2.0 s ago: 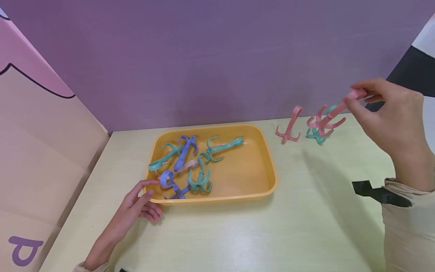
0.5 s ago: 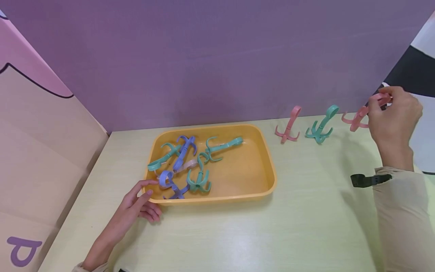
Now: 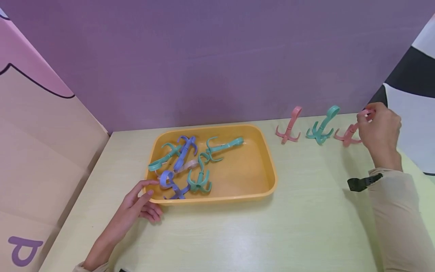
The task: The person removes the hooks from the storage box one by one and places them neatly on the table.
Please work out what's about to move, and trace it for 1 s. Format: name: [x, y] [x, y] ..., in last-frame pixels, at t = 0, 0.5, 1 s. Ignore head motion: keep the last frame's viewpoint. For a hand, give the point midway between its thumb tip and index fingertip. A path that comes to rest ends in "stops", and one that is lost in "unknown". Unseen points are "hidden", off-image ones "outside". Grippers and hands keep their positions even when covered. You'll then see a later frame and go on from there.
pink plastic hook: [352, 131] [344, 136] [344, 136]
right hand: [368, 110] [369, 101] unknown

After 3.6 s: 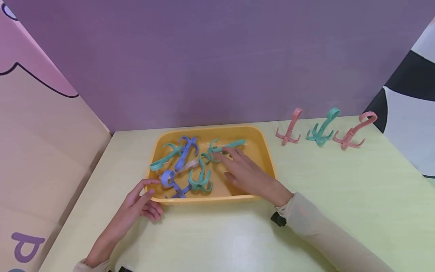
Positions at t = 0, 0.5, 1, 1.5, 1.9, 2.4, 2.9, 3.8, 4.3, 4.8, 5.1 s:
teal plastic hook: [222, 149] [228, 153] [230, 148] [225, 146] [228, 146] [230, 147] [238, 139] [241, 140] [245, 136] [273, 125] hidden
right hand: [227, 163] [248, 151] [253, 161] [239, 157] [237, 148] [237, 142] [245, 133] [247, 133] [254, 128] [284, 111] unknown

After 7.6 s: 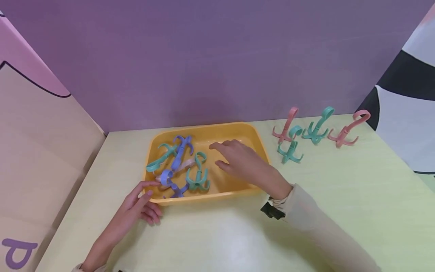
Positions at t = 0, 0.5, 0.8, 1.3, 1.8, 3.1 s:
right hand: [222, 155] [209, 164] [218, 166] [228, 166] [228, 164] unknown

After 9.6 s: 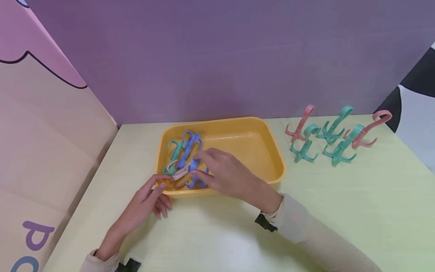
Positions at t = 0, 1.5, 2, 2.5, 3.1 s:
blue plastic hook: [196, 174] [234, 167] [256, 158] [295, 144] hidden
right hand: [204, 168] [241, 157] [265, 149] [308, 131] unknown

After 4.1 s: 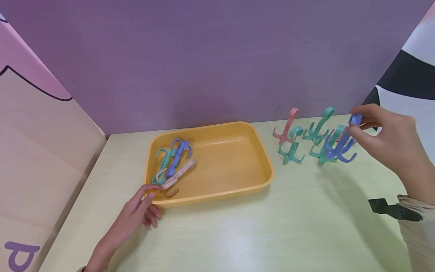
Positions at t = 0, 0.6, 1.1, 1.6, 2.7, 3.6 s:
blue plastic hook: [345, 140] [330, 150] [346, 143] [378, 142] [367, 146] [381, 132]
right hand: [354, 121] [336, 133] [359, 123] [389, 117] [378, 124] unknown

